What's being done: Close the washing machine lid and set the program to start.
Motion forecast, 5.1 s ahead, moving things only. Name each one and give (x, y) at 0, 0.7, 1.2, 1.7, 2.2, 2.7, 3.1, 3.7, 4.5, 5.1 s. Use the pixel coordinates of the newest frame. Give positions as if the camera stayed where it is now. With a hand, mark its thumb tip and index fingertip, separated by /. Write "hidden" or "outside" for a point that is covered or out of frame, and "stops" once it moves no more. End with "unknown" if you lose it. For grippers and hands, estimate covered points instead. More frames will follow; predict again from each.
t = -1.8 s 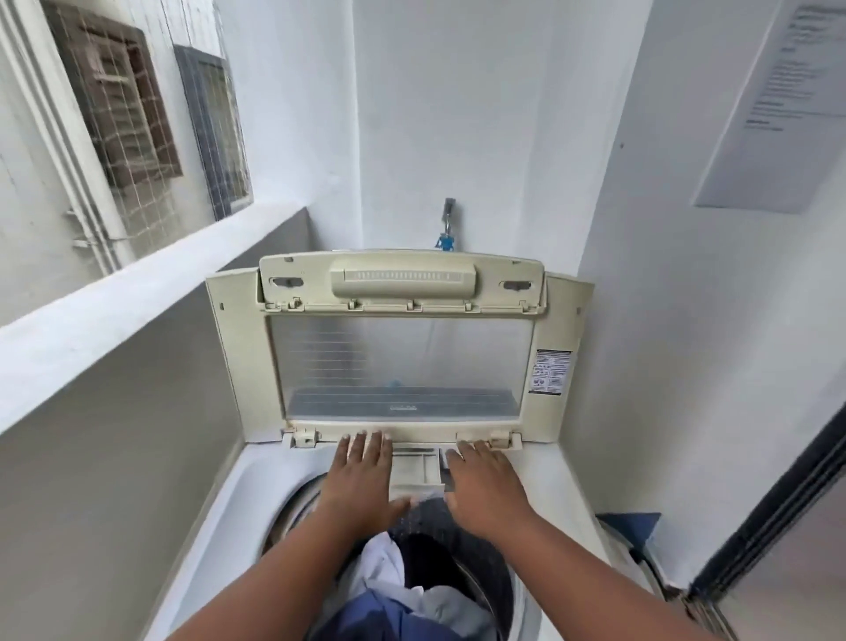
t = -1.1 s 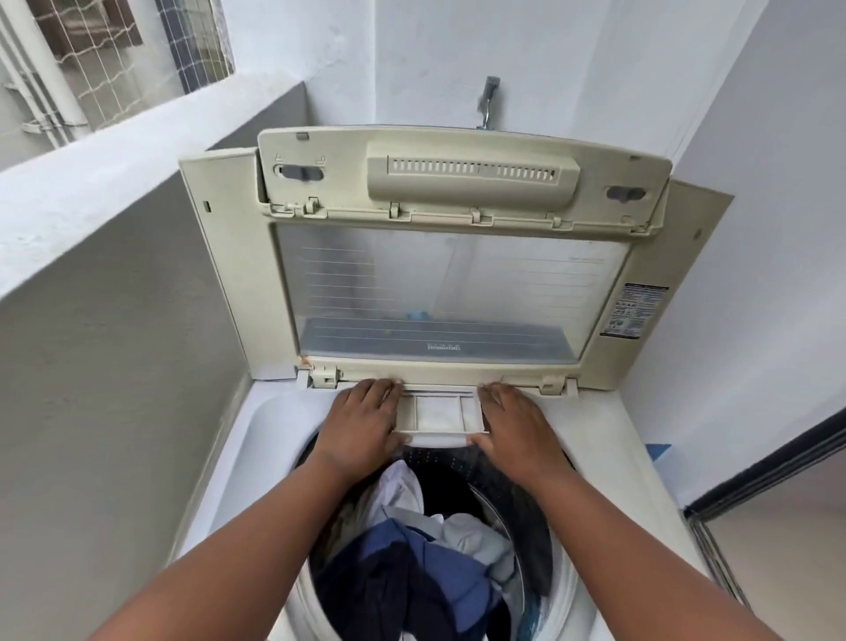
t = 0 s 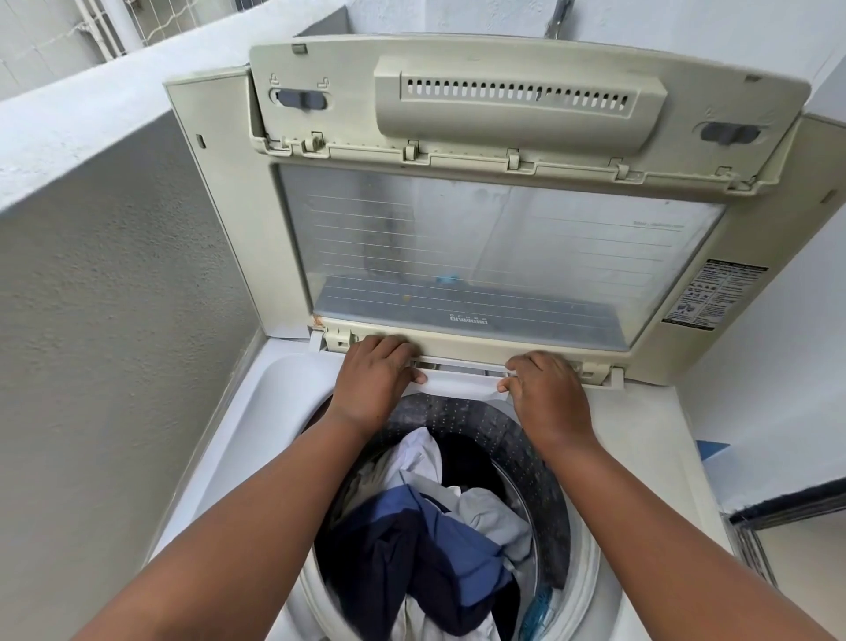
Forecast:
washing machine lid with window: (489, 225) (489, 225) (489, 225) (489, 225) (488, 235) (485, 247) (482, 292) (467, 436) (449, 512) (452, 508)
left hand: (415, 372)/(412, 361) (418, 361)/(412, 355) (417, 363)/(412, 356) (429, 343)/(423, 332) (476, 77)/(435, 28) (467, 87)/(422, 56) (415, 119)/(403, 132) (356, 501)/(369, 447) outside/(358, 632) outside
right hand: (516, 394)/(513, 382) (516, 388)/(512, 376) (517, 378)/(512, 371) (524, 340)/(526, 340) (546, 43)/(573, 57) (564, 48)/(581, 60) (601, 137)/(597, 130) (560, 533)/(532, 456) outside outside

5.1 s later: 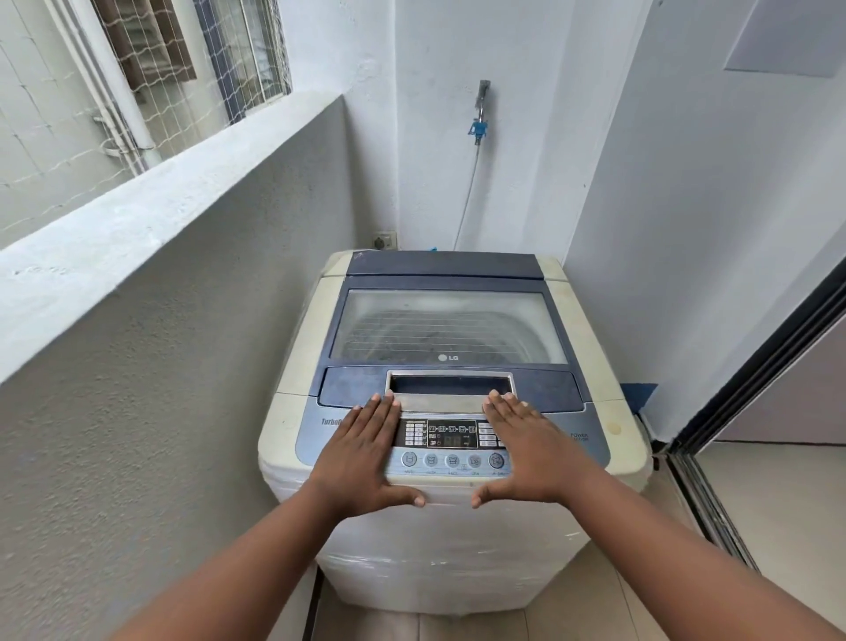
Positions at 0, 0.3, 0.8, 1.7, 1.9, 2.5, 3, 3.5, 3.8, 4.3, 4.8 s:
left hand: (432, 497)/(394, 408) (435, 490)/(393, 411) (412, 488)/(369, 414) (417, 487)/(371, 393) (413, 488)/(364, 391) (407, 488)/(368, 393) stops
right hand: (471, 498)/(487, 393) (480, 497)/(489, 391) (548, 492)/(564, 421) (556, 501)/(560, 421) (553, 511)/(569, 426) (420, 539)/(422, 457) (425, 506)/(426, 445) (437, 470)/(440, 467) (441, 545)/(428, 460) (521, 518)/(521, 485) (547, 482)/(548, 441)

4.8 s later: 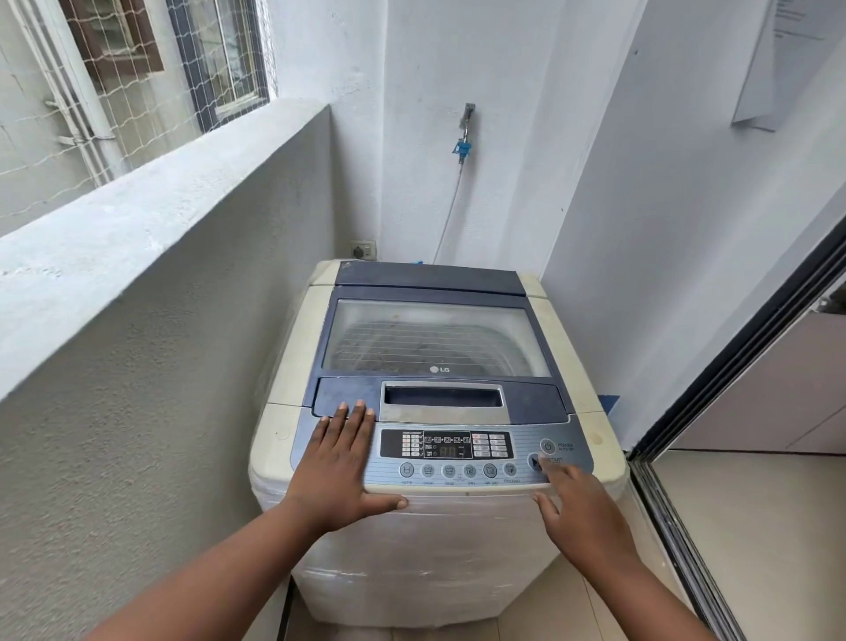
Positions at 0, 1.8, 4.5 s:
right hand: (538, 490)/(538, 451) (505, 590)/(515, 591) unknown

